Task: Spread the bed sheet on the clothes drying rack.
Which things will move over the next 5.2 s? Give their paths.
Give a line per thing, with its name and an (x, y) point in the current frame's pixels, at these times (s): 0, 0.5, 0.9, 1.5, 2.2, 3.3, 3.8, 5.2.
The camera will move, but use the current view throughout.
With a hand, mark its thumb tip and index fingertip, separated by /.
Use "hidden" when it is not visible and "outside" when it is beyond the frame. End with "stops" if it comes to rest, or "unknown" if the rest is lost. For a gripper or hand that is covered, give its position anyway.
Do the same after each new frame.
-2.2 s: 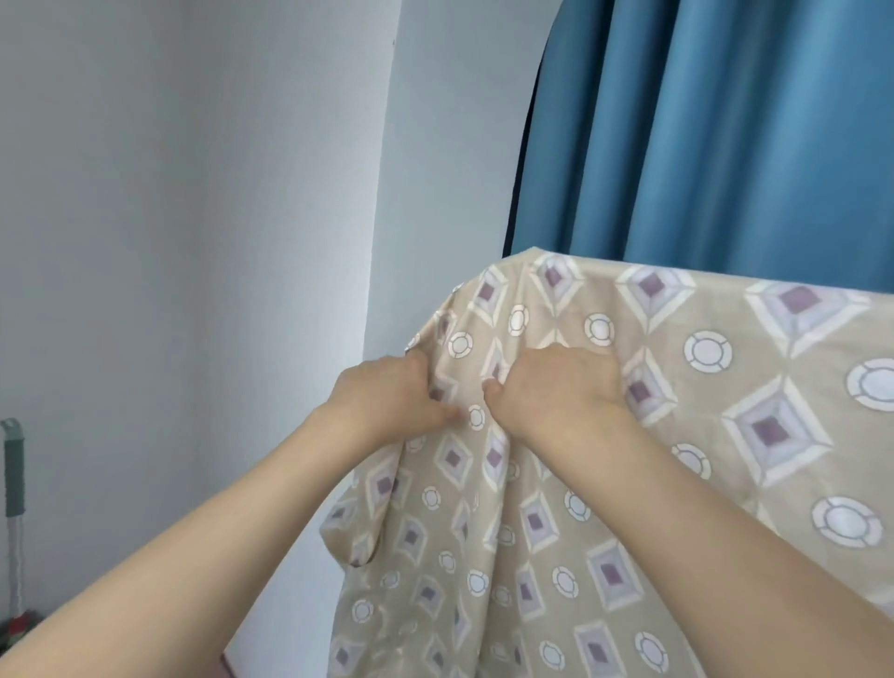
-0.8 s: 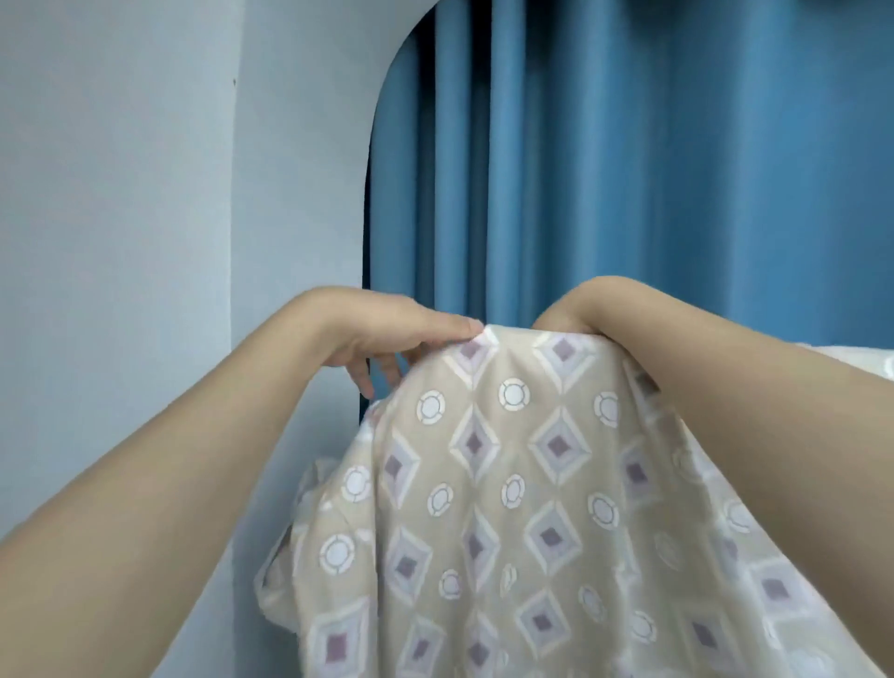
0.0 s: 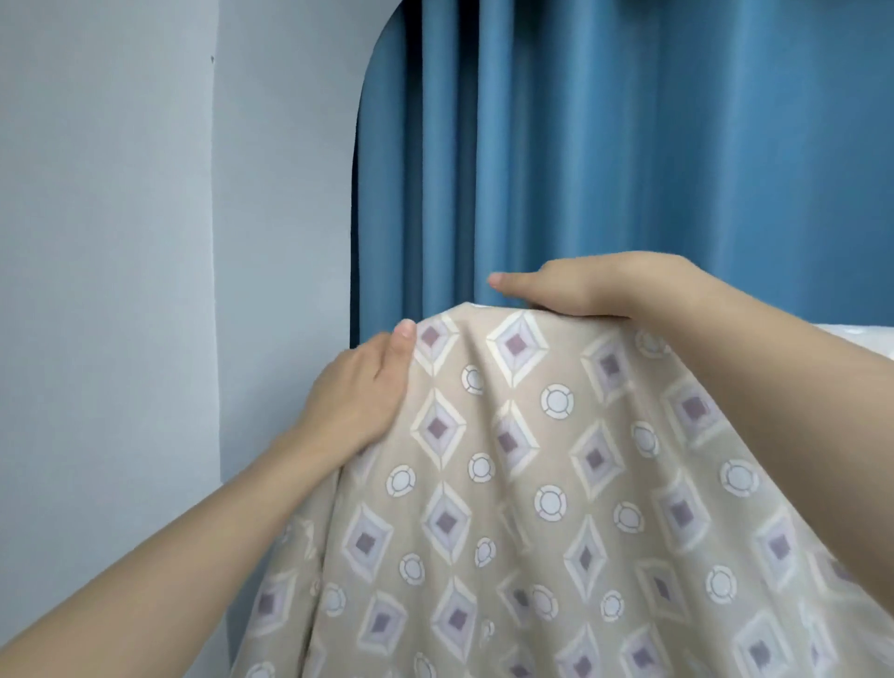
beige patterned bed sheet: (559, 503) (628, 520) (707, 532) (815, 546) outside outside outside outside
left hand: (410, 325)/(403, 377) (555, 285)/(529, 311) (548, 280)/(516, 328) (729, 293)/(670, 341) outside/(889, 257) outside outside outside
right hand: (487, 281)/(531, 340) (583, 287)/(654, 342) (721, 321)/(782, 350) outside outside outside outside outside

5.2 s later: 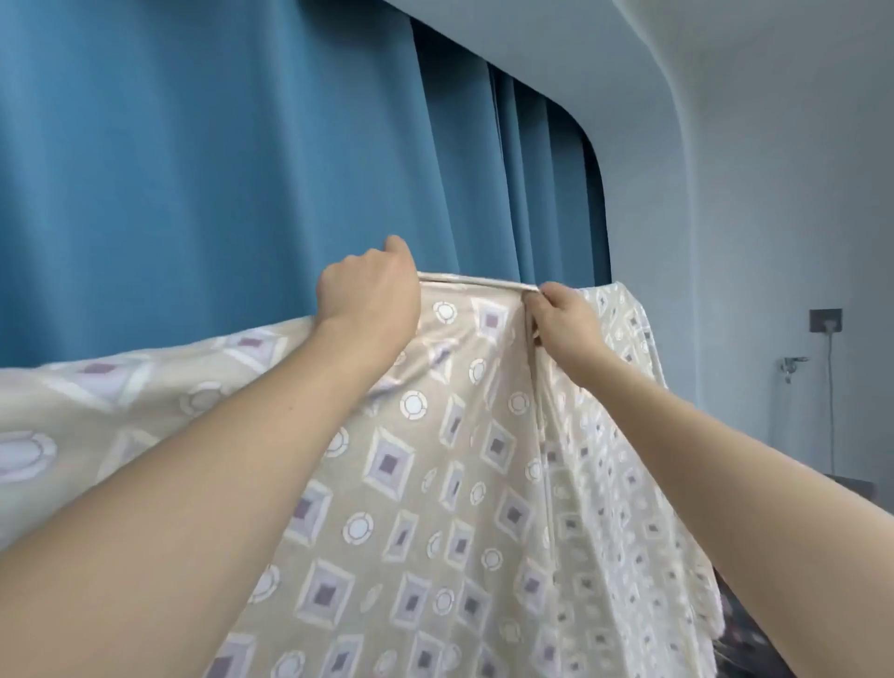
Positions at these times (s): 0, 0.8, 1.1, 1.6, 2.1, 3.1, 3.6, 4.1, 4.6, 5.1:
beige patterned bed sheet: (433, 489) (492, 455) (512, 430) (514, 408) (506, 368) (566, 380) (572, 378) (569, 364) (579, 385) (567, 383)
left hand: (372, 283)/(390, 267) (513, 306)/(500, 286) (524, 303)/(525, 296) (522, 265)/(529, 270) (500, 229)/(515, 228) (609, 291)/(593, 287) (595, 300)/(601, 285) (587, 265)/(589, 273) (625, 290)/(605, 288) (655, 347)/(652, 329)
right hand: (532, 294)/(539, 320) (567, 359)/(581, 321) (566, 314)/(595, 311) (571, 312)/(587, 294) (581, 223)/(583, 230) (637, 341)/(649, 340) (624, 379)/(643, 386) (640, 247)/(643, 258) (636, 300)/(628, 304) (666, 389)/(679, 397)

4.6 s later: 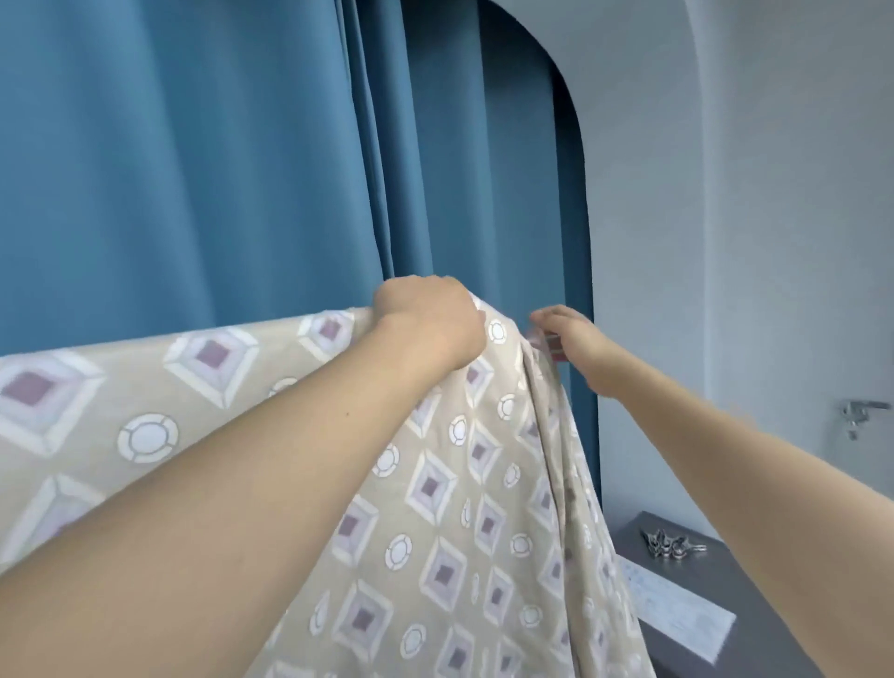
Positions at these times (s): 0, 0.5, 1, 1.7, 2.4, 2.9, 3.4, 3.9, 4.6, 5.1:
beige patterned bed sheet: (370, 503) (371, 484) (432, 534) (483, 553) (548, 619) (563, 606) (512, 615) (490, 603) (620, 585) (641, 639)
left hand: (470, 309)/(442, 300) (540, 431)/(549, 387) (601, 538)/(606, 488) (654, 535)/(653, 526) (632, 449)/(632, 435) (703, 516)/(682, 522) (620, 592)/(616, 595) (610, 524)/(618, 522) (690, 369)/(691, 363) (771, 438)/(794, 417)
right hand: (537, 321)/(525, 329) (595, 491)/(613, 514) (668, 569)/(665, 554) outside/(752, 673) (830, 677)/outside (791, 627)/(768, 659) outside (700, 640)/(678, 636) outside outside

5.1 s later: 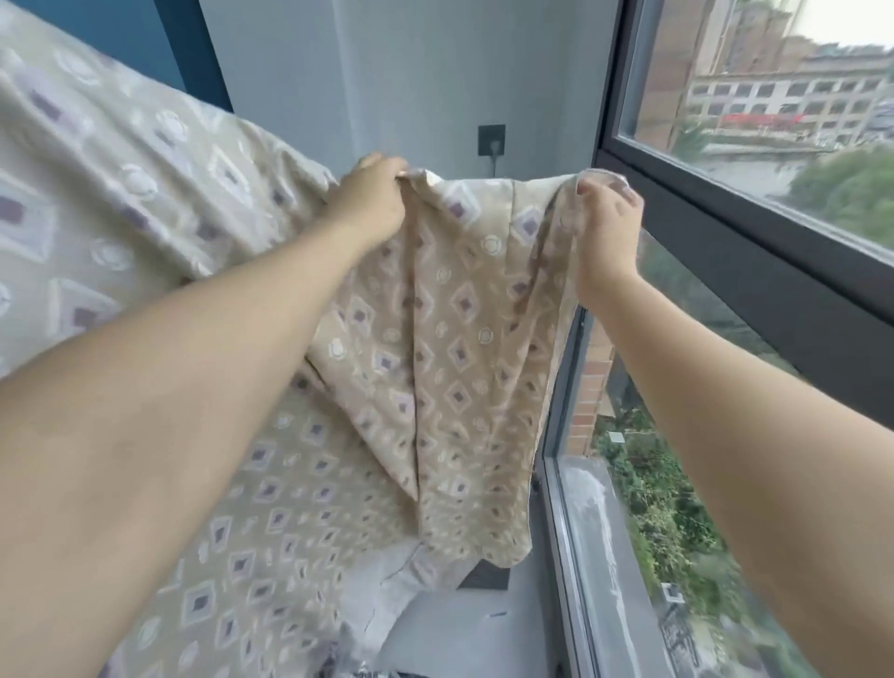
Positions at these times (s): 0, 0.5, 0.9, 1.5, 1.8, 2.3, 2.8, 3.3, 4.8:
beige patterned bed sheet: (314, 391) outside outside outside outside outside outside outside (192, 393)
left hand: (388, 185)/(404, 166) (204, 221)/(224, 169) outside outside outside (74, 266)/(79, 288) outside/(19, 413) (144, 227)/(160, 177) (362, 207)/(389, 201)
right hand: (578, 194)/(577, 208) (378, 324)/(387, 335) (60, 277)/(173, 289) (117, 272)/(161, 290) (120, 307)/(165, 322) (252, 381)/(260, 393) (297, 351)/(304, 354) (309, 295)/(310, 302) (463, 319)/(449, 338)

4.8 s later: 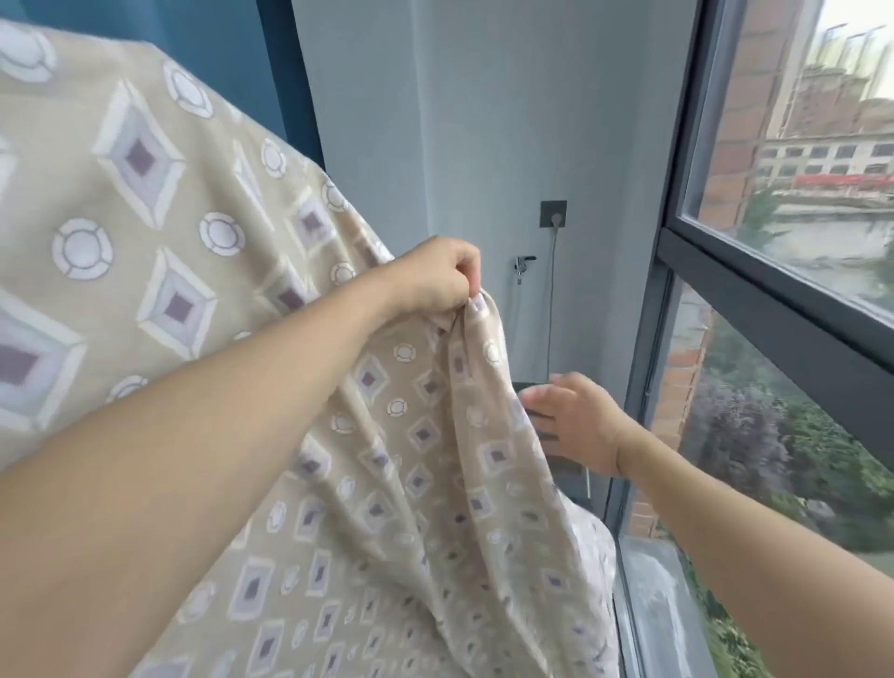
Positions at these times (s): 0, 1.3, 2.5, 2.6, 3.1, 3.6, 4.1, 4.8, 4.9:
beige patterned bed sheet: (300, 447) (398, 433) (389, 529) (387, 536) (379, 535) (368, 486) (373, 497) (345, 593) (348, 589)
left hand: (449, 293)/(475, 291) (415, 158)/(422, 180) (518, 308)/(542, 289) (517, 309)/(539, 295) (453, 368)/(454, 335) (524, 429)/(521, 412) (549, 457)/(547, 451) (538, 304)/(573, 289) (541, 325)/(571, 309)
right hand: (531, 391)/(517, 408) (640, 462)/(648, 455) (608, 413)/(593, 480) (591, 444)/(582, 488) (716, 309)/(678, 318) (797, 319)/(811, 344) (779, 341)/(776, 367) (610, 448)/(600, 507) (602, 453)/(595, 487)

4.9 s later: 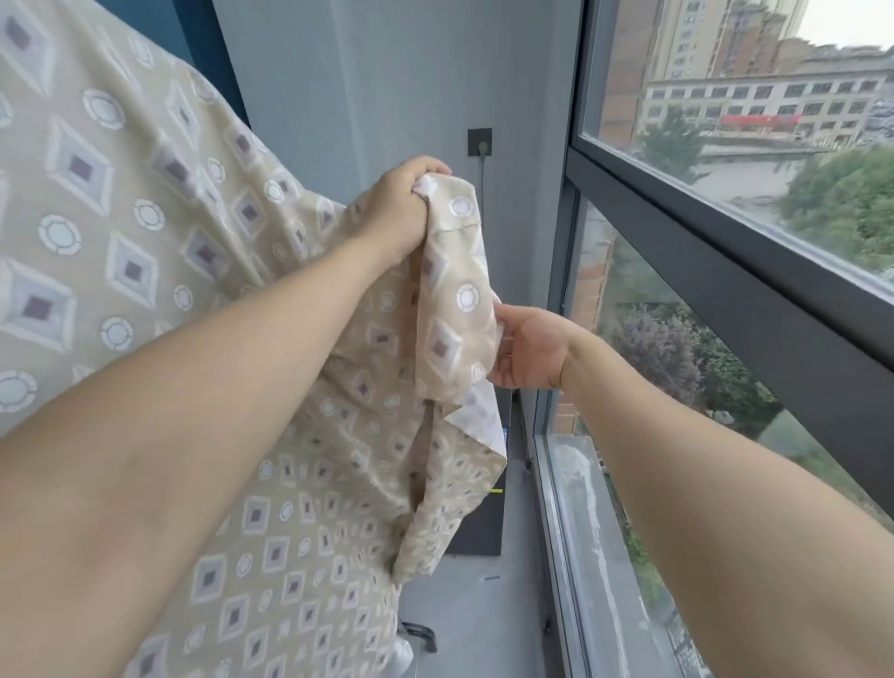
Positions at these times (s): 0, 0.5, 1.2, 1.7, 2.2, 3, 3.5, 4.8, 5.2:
beige patterned bed sheet: (293, 412) (290, 354) (366, 391) (323, 406) (324, 429) outside outside outside hidden
left hand: (431, 199)/(456, 186) (428, 326)/(418, 288) (441, 124)/(432, 75) (402, 85)/(378, 44) (434, 207)/(416, 218) (35, 41)/outside outside unknown
right hand: (487, 303)/(482, 329) (604, 191)/(607, 182) (709, 147)/(678, 144) (648, 162)/(622, 160) (640, 182)/(617, 189) (204, 117)/(213, 104) (131, 37)/(133, 77) outside outside

